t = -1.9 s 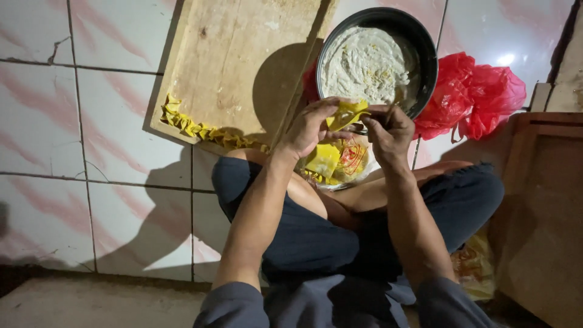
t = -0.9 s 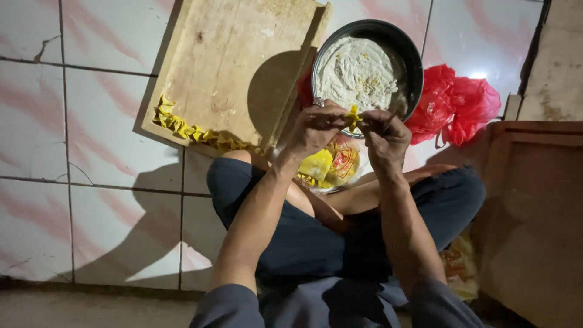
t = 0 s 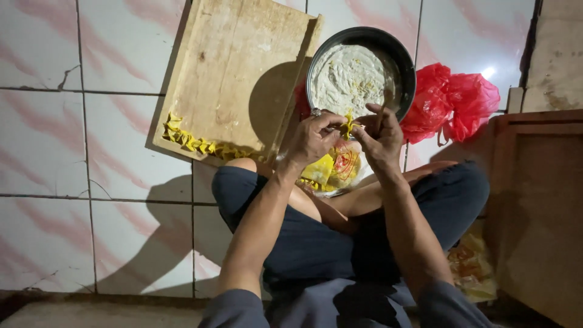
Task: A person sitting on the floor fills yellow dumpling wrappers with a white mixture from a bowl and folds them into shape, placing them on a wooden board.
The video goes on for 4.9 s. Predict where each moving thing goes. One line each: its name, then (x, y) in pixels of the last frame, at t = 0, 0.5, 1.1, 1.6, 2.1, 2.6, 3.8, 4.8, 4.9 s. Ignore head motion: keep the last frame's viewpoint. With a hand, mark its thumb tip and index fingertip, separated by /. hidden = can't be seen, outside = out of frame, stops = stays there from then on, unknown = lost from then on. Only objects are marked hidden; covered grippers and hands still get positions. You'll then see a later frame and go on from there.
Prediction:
metal fork: (386, 98) (384, 111) (382, 108) (363, 111) (367, 127) (372, 133) (383, 127) (398, 120) (397, 118)
yellow dumpling wrapper: (349, 125) (353, 129) (351, 127) (348, 130) (279, 107) (185, 123) hidden (179, 125) (179, 125)
left hand: (342, 131)/(348, 121) (347, 134)/(354, 117) (344, 133)/(347, 124) (342, 135)/(346, 131) (280, 111)/(282, 105) (182, 119)/(186, 127) (188, 101)/(185, 90) (323, 164)/(319, 164) (324, 166)/(321, 165)
right hand: (352, 127)/(371, 103) (356, 127)/(379, 100) (366, 126)/(370, 114) (352, 135)/(353, 129) (364, 132)/(374, 139) (373, 146)/(373, 143) (379, 142)/(383, 145) (386, 143)/(386, 131) (385, 144)/(386, 131)

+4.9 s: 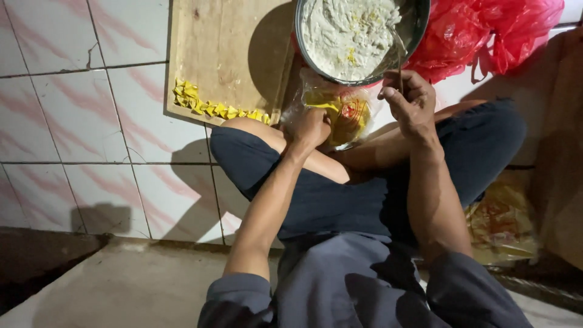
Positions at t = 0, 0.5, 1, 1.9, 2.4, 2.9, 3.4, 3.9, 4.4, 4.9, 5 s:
metal fork: (399, 55) (384, 66) (368, 66) (342, 66) (345, 51) (313, 55) (300, 74) (314, 76) (348, 52) (361, 50) (361, 42)
yellow dumpling wrapper: (320, 103) (308, 100) (270, 49) (274, 46) (271, 45) (282, 53) (276, 56) (285, 58) (306, 67) (317, 61) (320, 63)
left hand: (330, 121)/(327, 119) (288, 97)/(294, 92) (252, 40)/(262, 39) (254, 37)/(267, 35) (250, 38)/(264, 35) (261, 37)/(275, 39) (247, 47)/(263, 44) (268, 43)/(281, 45) (291, 60)/(300, 60) (311, 76)/(302, 77) (309, 73)/(306, 72)
right hand: (385, 88)/(387, 73) (372, 91)/(370, 75) (352, 63)/(334, 51) (358, 80)/(342, 82) (366, 77)/(356, 58) (343, 87)/(332, 72) (324, 95)/(314, 83) (324, 84)/(327, 68) (317, 69)/(321, 58) (329, 67)/(335, 56) (328, 70)/(331, 60)

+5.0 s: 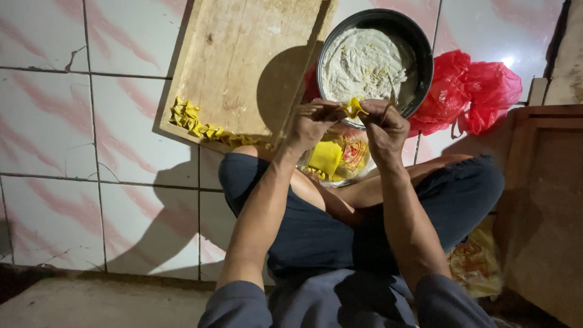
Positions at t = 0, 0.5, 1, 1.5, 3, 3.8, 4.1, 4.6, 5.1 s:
metal fork: (392, 96) (386, 103) (386, 99) (390, 86) (401, 87) (403, 83) (413, 84) (434, 98) (435, 101)
yellow dumpling wrapper: (353, 108) (349, 115) (351, 122) (355, 115) (201, 102) (197, 115) (196, 112) (202, 122) (202, 122)
left hand: (345, 116)/(341, 114) (344, 120)/(339, 131) (348, 124)/(350, 121) (347, 119)/(354, 101) (200, 95)/(197, 88) (195, 118)/(197, 111) (193, 118)/(196, 107) (330, 149)/(330, 149) (331, 155)/(330, 156)
right hand: (356, 115)/(362, 106) (349, 121)/(361, 106) (353, 122)/(372, 99) (361, 116)/(380, 97) (382, 115)/(392, 100) (384, 113)/(393, 98) (392, 114)/(401, 98) (415, 126)/(424, 110) (419, 127)/(426, 109)

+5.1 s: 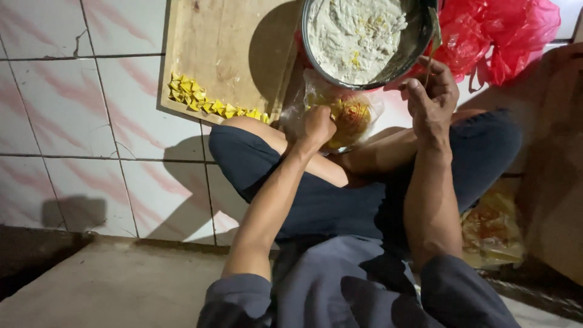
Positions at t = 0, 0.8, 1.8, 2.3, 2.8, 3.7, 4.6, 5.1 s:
metal fork: (432, 47) (390, 65) (342, 74) (340, 60) (313, 65) (309, 65) (357, 60) (340, 59)
yellow dumpling wrapper: hidden (301, 63) (287, 41) (291, 45) (300, 54) (301, 53) (304, 62) (285, 50)
left hand: (328, 120)/(328, 122) (292, 53)/(293, 48) (267, 28)/(276, 28) (272, 29)/(284, 31) (272, 38)/(292, 38) (271, 42)/(289, 40) (290, 37)/(299, 41) (258, 34)/(272, 33)
right hand: (412, 80)/(423, 58) (395, 76)/(388, 62) (354, 78)/(347, 77) (356, 82)/(348, 69) (329, 89)/(327, 76) (330, 84)/(319, 71) (339, 87)/(343, 74) (363, 76)/(353, 72)

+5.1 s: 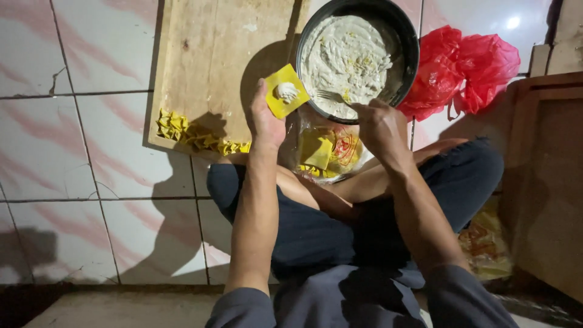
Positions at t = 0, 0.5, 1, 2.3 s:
metal fork: (338, 98) (348, 103) (338, 100) (343, 122)
yellow dumpling wrapper: (285, 91) (286, 90) (283, 89) (303, 101)
left hand: (259, 78)/(271, 75) (263, 77)/(271, 74) (258, 76)/(268, 77) (288, 84)/(297, 84)
right hand: (361, 114)/(350, 110) (361, 115)/(354, 106) (345, 107)/(340, 107) (351, 126)/(355, 111)

